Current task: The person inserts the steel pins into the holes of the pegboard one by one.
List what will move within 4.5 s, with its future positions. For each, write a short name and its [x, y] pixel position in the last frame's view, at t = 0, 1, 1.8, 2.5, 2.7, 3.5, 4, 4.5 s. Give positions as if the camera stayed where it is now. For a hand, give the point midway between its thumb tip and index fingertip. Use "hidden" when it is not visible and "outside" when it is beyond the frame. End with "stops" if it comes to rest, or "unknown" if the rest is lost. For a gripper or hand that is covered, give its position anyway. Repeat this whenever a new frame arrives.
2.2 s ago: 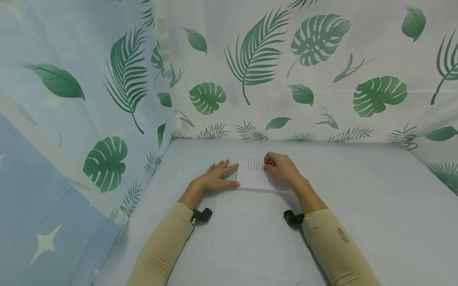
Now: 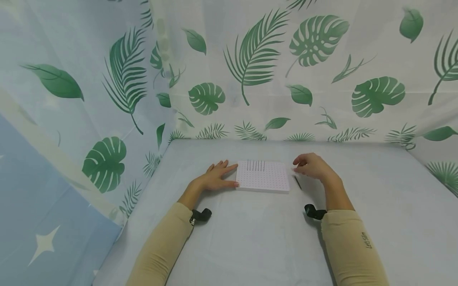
thin steel pin: hidden hidden [300, 182] [299, 177] [298, 174] [295, 158] [286, 156] [277, 158]
right hand: [301, 168] [305, 178] [307, 179] [307, 178] [306, 175] [302, 158] [294, 155] [284, 156]

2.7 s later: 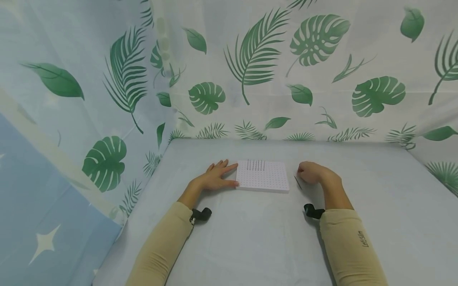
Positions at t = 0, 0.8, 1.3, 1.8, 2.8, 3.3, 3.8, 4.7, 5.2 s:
thin steel pin: [298, 173] [296, 158] [287, 156] [277, 158] [267, 166] stops
right hand: [306, 174] [302, 158] [294, 155] [285, 156] [274, 164] [274, 166] [274, 166] [275, 165] [286, 160]

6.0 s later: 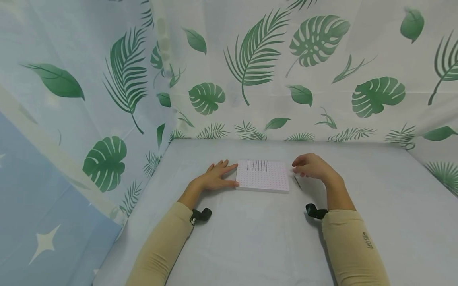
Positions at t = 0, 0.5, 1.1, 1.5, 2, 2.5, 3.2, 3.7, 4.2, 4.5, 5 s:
thin steel pin: hidden hidden [298, 182] [300, 181] [299, 177] [297, 168] [288, 155] [280, 158] [273, 162] [271, 164] [269, 166]
right hand: [300, 168] [304, 175] [305, 179] [306, 179] [307, 179] [307, 170] [295, 154] [288, 155] [282, 158] [280, 159] [278, 162]

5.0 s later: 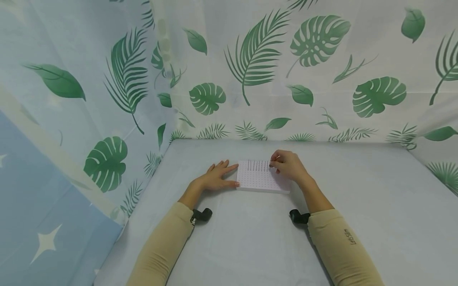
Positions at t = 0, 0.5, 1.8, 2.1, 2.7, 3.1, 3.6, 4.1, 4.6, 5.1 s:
thin steel pin: [297, 182] [297, 182] [297, 182] [297, 182] [297, 182] [297, 182] [297, 182] [296, 181] [294, 177] [292, 171]
right hand: [279, 162] [278, 165] [277, 165] [277, 166] [280, 165] [291, 161] [300, 174] [304, 179] [303, 178] [300, 170]

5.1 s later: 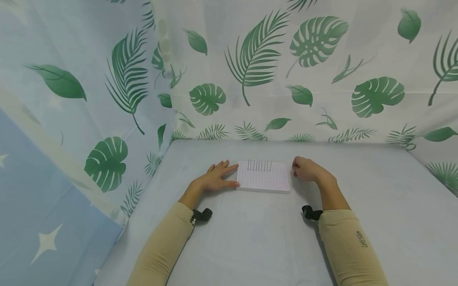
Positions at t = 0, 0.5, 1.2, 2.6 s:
thin steel pin: [292, 171] [289, 160] [281, 160] [272, 168]
right hand: [300, 170] [296, 159] [289, 156] [281, 167]

